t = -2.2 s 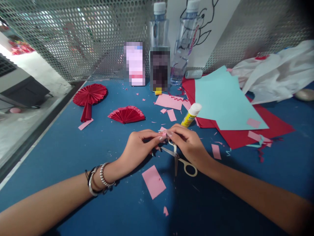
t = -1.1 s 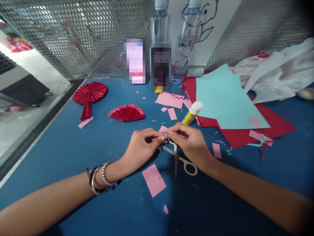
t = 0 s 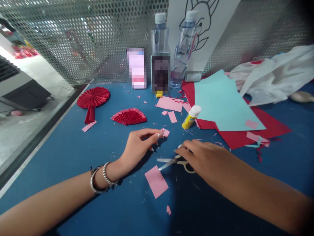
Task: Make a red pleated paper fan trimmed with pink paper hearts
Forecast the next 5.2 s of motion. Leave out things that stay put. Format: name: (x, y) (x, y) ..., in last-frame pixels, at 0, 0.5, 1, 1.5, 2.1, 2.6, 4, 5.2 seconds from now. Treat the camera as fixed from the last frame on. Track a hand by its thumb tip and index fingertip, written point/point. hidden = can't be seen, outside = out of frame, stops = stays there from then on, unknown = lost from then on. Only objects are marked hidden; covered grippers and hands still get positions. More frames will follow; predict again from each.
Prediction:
cream-handled scissors: (177, 160) (173, 145) (173, 146) (173, 144) (173, 148) (172, 148) (174, 152) (176, 152)
small folded pink paper heart piece: (161, 133) (159, 130) (160, 129) (161, 131) (161, 132) (160, 130) (162, 136) (166, 140)
left hand: (162, 134)/(164, 134) (160, 132)/(161, 132) (161, 131)/(159, 137) (163, 135)/(158, 139) (162, 131)/(164, 135) (160, 130)/(164, 127) (165, 138)/(166, 139) (171, 144)/(169, 142)
right hand: (194, 160)/(182, 158) (182, 147)/(173, 147) (171, 156)/(169, 153) (172, 152)/(172, 154) (171, 161)/(169, 159) (168, 159)/(169, 159) (173, 173)/(179, 165) (174, 162)/(182, 168)

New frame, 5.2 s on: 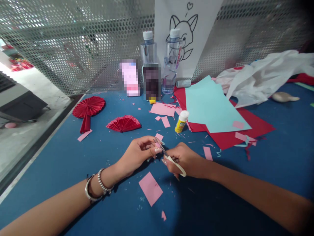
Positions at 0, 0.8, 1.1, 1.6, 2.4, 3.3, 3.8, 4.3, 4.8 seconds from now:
left hand: (162, 149)/(161, 147) (165, 154)/(163, 150) (165, 153)/(163, 149) (164, 151)/(164, 149) (162, 148)/(166, 148) (162, 144)/(163, 144) (157, 143)/(158, 152) (155, 141)/(154, 152) (154, 139)/(154, 150)
right hand: (167, 166)/(174, 172) (168, 166)/(177, 175) (168, 164)/(176, 174) (169, 166)/(177, 175) (169, 167)/(173, 172) (167, 164)/(172, 170) (164, 165)/(166, 169) (165, 165)/(172, 170) (164, 164)/(170, 169)

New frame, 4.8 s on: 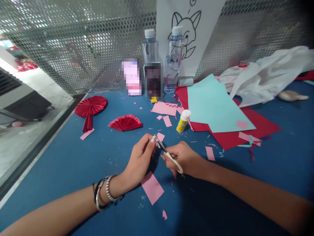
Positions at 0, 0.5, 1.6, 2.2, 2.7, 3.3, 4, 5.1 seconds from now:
cream-handled scissors: (167, 154) (169, 154) (173, 154) (173, 154) (172, 154) (170, 157) (173, 155) (164, 148)
small folded pink paper heart piece: (156, 140) (154, 141) (156, 146) (156, 147) (155, 143) (154, 142) (151, 137) (163, 153)
left hand: (155, 139)/(155, 149) (152, 138)/(152, 149) (153, 145)/(155, 152) (153, 145)/(156, 153) (151, 142)/(153, 152) (150, 140)/(154, 150) (151, 137)/(152, 144) (162, 151)/(163, 158)
right hand: (166, 163)/(171, 168) (164, 161)/(175, 169) (173, 156)/(181, 160) (173, 155)/(182, 160) (170, 157)/(179, 160) (166, 165)/(180, 172) (163, 165)/(162, 154) (165, 154)/(168, 162)

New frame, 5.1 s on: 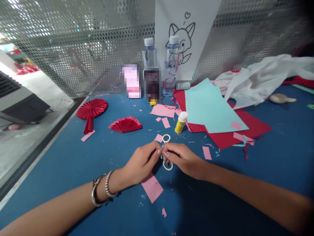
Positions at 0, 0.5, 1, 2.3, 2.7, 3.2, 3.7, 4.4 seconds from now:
small folded pink paper heart piece: (162, 152) (165, 157) (164, 156) (164, 161) (164, 161) (163, 158) stops
left hand: (161, 151)/(162, 157) (163, 164)/(158, 167) (162, 157)/(159, 164) (162, 166)/(159, 169) (162, 166)/(158, 170) (161, 162)/(158, 167) stops

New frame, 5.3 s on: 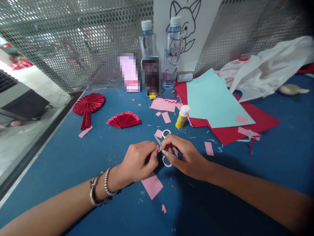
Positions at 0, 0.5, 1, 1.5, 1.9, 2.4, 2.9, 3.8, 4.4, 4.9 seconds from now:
small folded pink paper heart piece: (158, 149) (161, 153) (162, 150) (160, 145) (160, 144) (161, 142) (163, 144) (162, 145) (163, 145) (166, 136)
left hand: (155, 152)/(153, 161) (159, 156)/(154, 165) (158, 150)/(151, 160) (160, 143)/(160, 154) (160, 143)/(162, 155) (161, 144)/(167, 146) (165, 153)/(168, 148) (161, 148)/(165, 148) (164, 149)/(165, 151) (160, 144)/(165, 141)
right hand: (166, 153)/(164, 152) (164, 153)/(163, 157) (165, 149)/(165, 155) (167, 149)/(165, 144) (165, 147)/(163, 144) (165, 145)/(168, 144) (164, 143)/(162, 144) (163, 144)/(161, 146) (165, 142)/(165, 148) (171, 134)/(165, 138)

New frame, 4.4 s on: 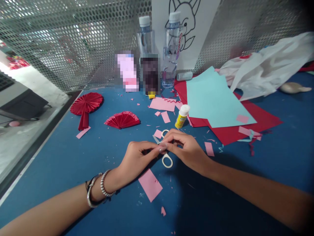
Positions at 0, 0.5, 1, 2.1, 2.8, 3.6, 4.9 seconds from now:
small folded pink paper heart piece: (162, 146) (165, 137) (165, 138) (162, 140) stops
left hand: (163, 150)/(164, 152) (159, 145)/(165, 142) (160, 148)/(165, 148) (160, 142)/(165, 136) (162, 144)/(163, 144) (161, 144)/(167, 141) (162, 147)/(164, 141)
right hand: (164, 143)/(164, 149) (170, 135)/(164, 139) (168, 135)/(166, 141) (168, 142)/(163, 141) (166, 140)/(165, 142) (164, 143)/(165, 142) (169, 141)/(167, 141)

